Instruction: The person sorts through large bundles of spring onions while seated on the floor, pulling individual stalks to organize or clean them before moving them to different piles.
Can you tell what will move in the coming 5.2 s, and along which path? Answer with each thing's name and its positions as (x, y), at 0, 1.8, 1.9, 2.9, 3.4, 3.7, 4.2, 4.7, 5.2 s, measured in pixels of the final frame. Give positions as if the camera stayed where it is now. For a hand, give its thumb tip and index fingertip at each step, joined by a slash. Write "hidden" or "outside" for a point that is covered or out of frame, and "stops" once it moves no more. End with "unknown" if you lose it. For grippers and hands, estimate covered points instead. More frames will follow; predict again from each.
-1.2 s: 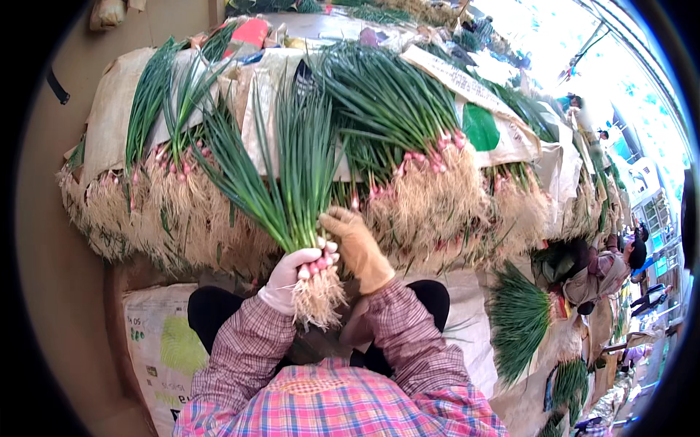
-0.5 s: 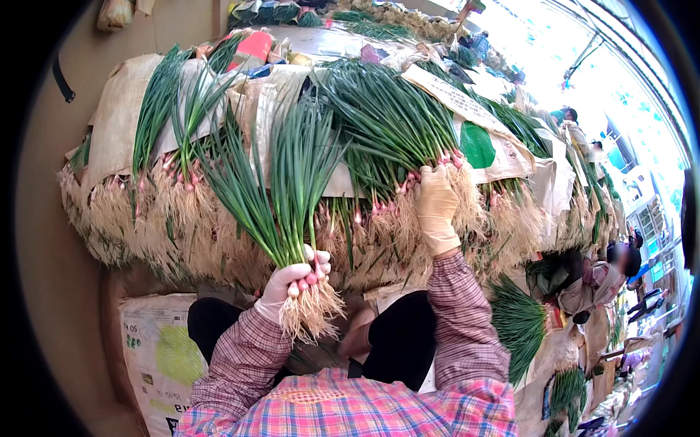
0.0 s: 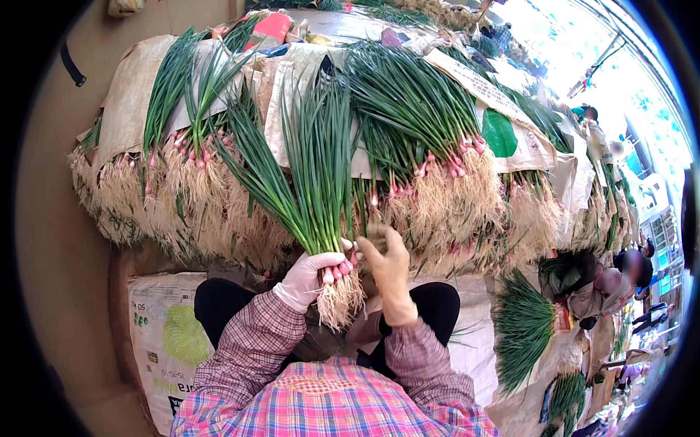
bunch of spring onions: (312, 210) (305, 200) (305, 201) (301, 200) (308, 203) (312, 203) (319, 199) (316, 209) (310, 208)
spring onion stalk: hidden hidden hidden hidden hidden hidden hidden (378, 152) (360, 179)
left hand: (339, 253)/(347, 245) (328, 249)/(336, 239) (328, 249)/(336, 238) (315, 242)/(325, 228) (334, 244)/(342, 234) (338, 248)/(344, 237) (333, 247)/(347, 233) (339, 252)/(352, 238) (331, 249)/(346, 235)
right hand: (358, 238)/(363, 231) (437, 167)/(439, 160) (441, 166)/(442, 159) (446, 258)/(445, 255) (355, 225)/(354, 227) (355, 214)/(353, 219) (450, 154)/(453, 154) (390, 183)/(392, 180) (350, 220)/(345, 206)

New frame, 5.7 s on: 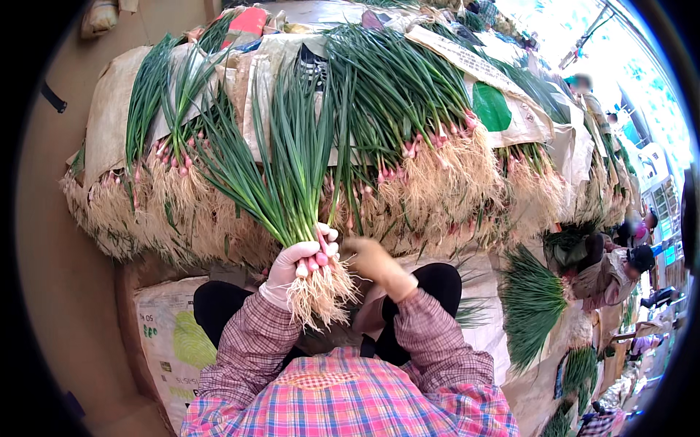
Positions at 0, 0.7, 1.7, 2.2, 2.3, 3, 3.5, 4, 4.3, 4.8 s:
bunch of spring onions: (290, 199) (299, 197) (294, 197) (284, 214) (291, 215) (299, 209) stops
spring onion stalk: hidden hidden (369, 154) (401, 204) (387, 200) (342, 187) (345, 190) (337, 191) (343, 190) hidden
left hand: (317, 241)/(331, 228) (326, 245)/(335, 235) (317, 245)/(333, 228) (306, 258)/(321, 243) (310, 261)/(325, 247) (320, 256)/(335, 249) (319, 254)/(333, 246) (320, 255)/(336, 244) (318, 255)/(339, 244) (315, 254)/(339, 238)
right hand: (342, 240)/(346, 234) (337, 209)/(336, 210) (384, 174)/(385, 170) (369, 235)/(375, 219) (364, 219)/(369, 202) (344, 214)/(336, 208) (344, 208)/(336, 205) (344, 218)/(330, 211) (347, 217)/(335, 209) (365, 210)/(375, 205)

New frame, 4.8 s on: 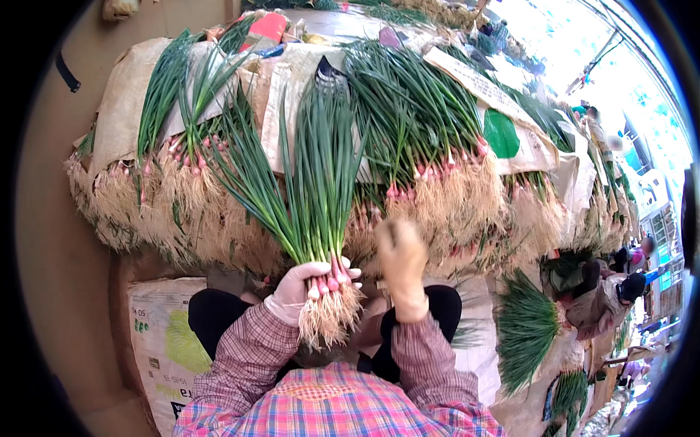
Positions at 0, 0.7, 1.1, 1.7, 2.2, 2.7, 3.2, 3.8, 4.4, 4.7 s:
bunch of spring onions: (312, 216) (313, 218) (287, 204) (304, 206) (303, 208) (301, 204) (302, 205) (294, 212) (301, 207) (299, 210)
spring onion stalk: hidden hidden hidden hidden hidden (450, 111) (453, 123) (448, 314) hidden hidden
left hand: (324, 266)/(348, 253) (309, 253)/(341, 235) (321, 257)/(332, 234) (334, 248)/(352, 239) (329, 253)/(345, 247) (325, 251)/(341, 242) (327, 249)/(345, 243) (316, 256)/(330, 242) (328, 249)/(345, 234) (328, 251)/(346, 236)
right hand: (375, 227)/(385, 223) (482, 306)/(478, 299) (450, 268)/(451, 263) (370, 245)/(374, 233) (351, 219)/(350, 221) (458, 142)/(469, 143) (472, 162)/(472, 166) (423, 318)/(426, 320) (428, 162)/(438, 169) (399, 188)/(405, 193)

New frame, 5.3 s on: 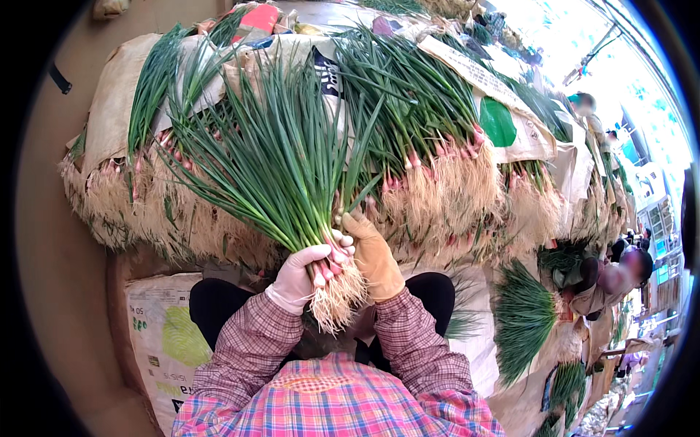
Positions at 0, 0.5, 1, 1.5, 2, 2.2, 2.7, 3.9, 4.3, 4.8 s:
bunch of spring onions: (293, 205) (299, 204) (290, 204) (306, 208) (295, 210) (297, 200) (308, 212) (297, 206) (298, 195) (294, 187)
spring onion stalk: hidden hidden hidden hidden hidden (400, 118) (368, 170) hidden hidden hidden
left hand: (325, 245)/(340, 233) (333, 254)/(345, 245) (306, 251)/(331, 226) (330, 252)/(348, 238) (310, 252)/(336, 236) (313, 242)/(336, 220) (332, 252)/(350, 234) (306, 245)/(320, 253) (306, 245)/(324, 233) (305, 236)/(326, 225)
right hand: (349, 212)/(345, 211) (344, 209)/(342, 207) (365, 221)/(370, 209) (357, 220)/(354, 215) (343, 221)/(345, 220) (408, 148)/(418, 154) (357, 198)/(363, 194) (343, 211)/(328, 208) (337, 206)/(328, 209) (354, 227)/(348, 217)

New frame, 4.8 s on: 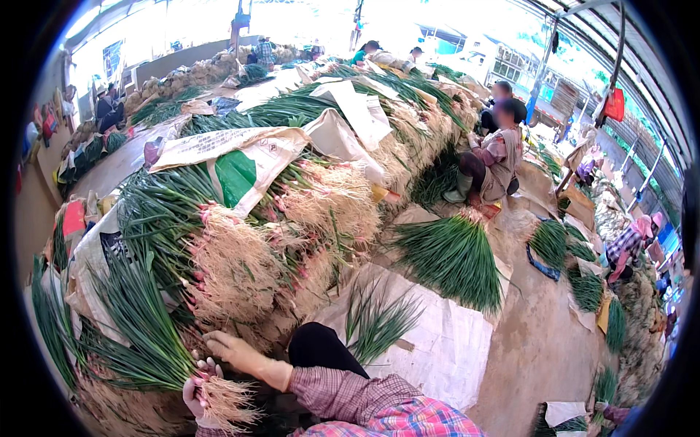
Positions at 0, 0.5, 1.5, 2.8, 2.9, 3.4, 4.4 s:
bunch of spring onions: (155, 352) (162, 351) (175, 359) (167, 363) (169, 359) (158, 352) (165, 355)
left hand: (190, 378)/(196, 359) (192, 376)/(203, 362) (210, 374)/(217, 371) (204, 381)/(204, 370) (204, 381)/(204, 369) (190, 377)/(196, 354) (200, 380)/(204, 362)
right hand: (208, 349)/(207, 342) (208, 378)/(203, 350) (203, 390)/(200, 346) (204, 343)/(207, 344) (207, 338)/(209, 340) (218, 260)/(222, 256) (196, 330)/(199, 339)

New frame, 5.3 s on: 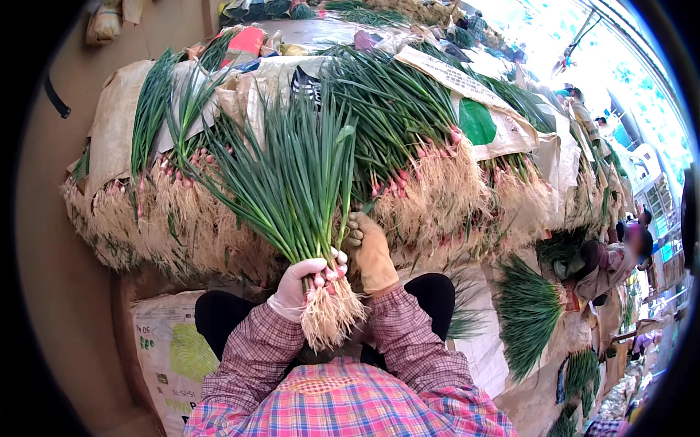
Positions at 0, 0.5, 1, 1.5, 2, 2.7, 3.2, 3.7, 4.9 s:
bunch of spring onions: (301, 216) (289, 215) (287, 215) (294, 219) (274, 218) (295, 219) (296, 223) (277, 217) (302, 220)
spring onion stalk: hidden (371, 137) (343, 183) (364, 201) (443, 308) hidden hidden hidden hidden
spring onion stalk: hidden hidden hidden hidden hidden (346, 197) (340, 210) hidden hidden
left hand: (319, 262)/(333, 253) (309, 258)/(329, 237) (298, 256)/(321, 244) (302, 259)/(324, 247) (288, 256)/(315, 239) (317, 262)/(332, 253) (313, 266)/(329, 258) (286, 257)/(315, 244) (322, 263)/(338, 256)
right hand: (356, 213)/(346, 215) (379, 163)/(383, 163) (347, 244)/(348, 239) (366, 254)/(363, 252) (429, 319)/(433, 321) (340, 238)/(336, 238) (328, 260)/(332, 256) (353, 230)/(361, 232) (377, 232)/(370, 230)

